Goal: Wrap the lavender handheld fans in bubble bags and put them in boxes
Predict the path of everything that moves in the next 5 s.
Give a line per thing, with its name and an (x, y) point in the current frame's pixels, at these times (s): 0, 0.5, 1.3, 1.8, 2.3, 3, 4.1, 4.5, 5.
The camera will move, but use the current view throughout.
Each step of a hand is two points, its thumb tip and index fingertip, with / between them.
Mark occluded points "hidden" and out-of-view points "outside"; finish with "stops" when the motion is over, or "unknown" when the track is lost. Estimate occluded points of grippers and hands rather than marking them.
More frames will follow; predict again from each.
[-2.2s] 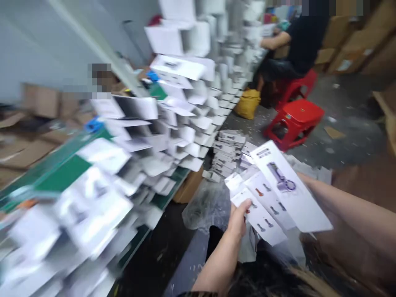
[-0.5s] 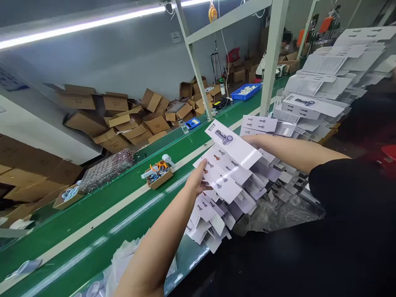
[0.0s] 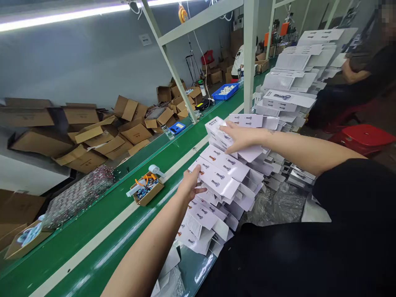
second bunch of white fan boxes: (228, 158) (226, 161) (223, 157) (220, 162) stops
clear bubble bag: hidden hidden hidden hidden hidden hidden outside outside (169, 291)
left hand: (201, 164)/(196, 169) (200, 165)/(188, 170) (118, 253)/(119, 252) outside unknown
right hand: (226, 149)/(219, 127) (241, 136)/(240, 128) (225, 196)/(211, 178) unknown

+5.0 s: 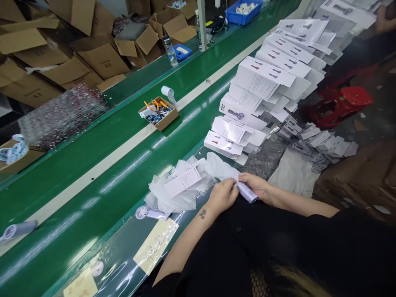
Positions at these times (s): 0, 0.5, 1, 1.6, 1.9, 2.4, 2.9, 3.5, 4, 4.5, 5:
lavender handheld fan: (241, 186) (237, 175) (213, 180) (150, 159) (157, 159) (185, 148) (192, 150) (193, 147) (190, 148) (192, 152) (169, 136)
clear bubble bag: (222, 169) (232, 176) (214, 180) (147, 160) (157, 159) (183, 148) (190, 150) (191, 146) (189, 146) (191, 150) (167, 134)
white printed fan box: (230, 130) (230, 130) (235, 132) (183, 133) (177, 150) (191, 152) (196, 153) (196, 152) (193, 153) (192, 154) (171, 138)
left hand: (231, 185)/(233, 183) (234, 192)/(221, 164) (200, 177)/(195, 178) (137, 164)/(133, 166) (163, 157)/(160, 157) (181, 158)/(181, 150) (187, 156)/(189, 154) (193, 154)/(191, 146) (197, 158)/(200, 156) (202, 160)/(204, 152) (144, 212)/(139, 213)
right hand: (235, 179)/(238, 176) (245, 173)/(246, 178) (257, 138)/(262, 141) (178, 119)/(179, 117) (178, 141)/(178, 141) (183, 147)/(182, 147) (195, 152)/(189, 151) (200, 153)/(191, 148) (197, 152)/(191, 147) (199, 151)/(189, 149) (168, 135)/(164, 129)

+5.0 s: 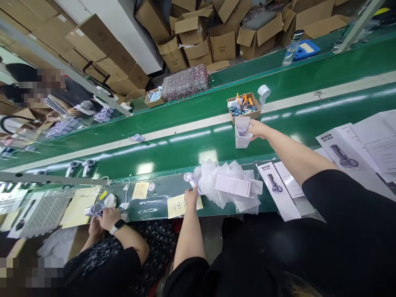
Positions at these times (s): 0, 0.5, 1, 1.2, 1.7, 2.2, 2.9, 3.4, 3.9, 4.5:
lavender handheld fan: (243, 132) (253, 131) stops
lavender handheld fan: (191, 181) (211, 184) (279, 223) (276, 226) (269, 216) (267, 206) (244, 199) (225, 177) (215, 168) (252, 166)
clear bubble bag: (243, 130) (253, 129) stops
clear bubble bag: hidden hidden (239, 197) (245, 199) (243, 196) (246, 182) (239, 199) (226, 177) (212, 169) (252, 165)
white printed fan box: (243, 134) (252, 133) stops
white printed fan box: (236, 186) (236, 186) (236, 186) (233, 178) (241, 167) (241, 167) (241, 167) (243, 163) (247, 165) (251, 174)
left hand: (193, 178)/(189, 176) (209, 195)/(208, 191) (240, 197)/(241, 198) (243, 192)/(244, 193) (252, 208)/(254, 210) (252, 203)/(255, 204) (227, 197)/(228, 196) (216, 173)/(214, 171) (207, 173)/(205, 166) (246, 171)/(248, 166)
right hand: (243, 131)/(242, 124) (221, 182)/(219, 178) (276, 219)/(271, 210) (272, 219)/(266, 214) (261, 206)/(264, 204) (262, 196)/(264, 196) (261, 204)/(257, 198) (262, 186)/(256, 170) (246, 156)/(244, 156) (249, 168)/(246, 167)

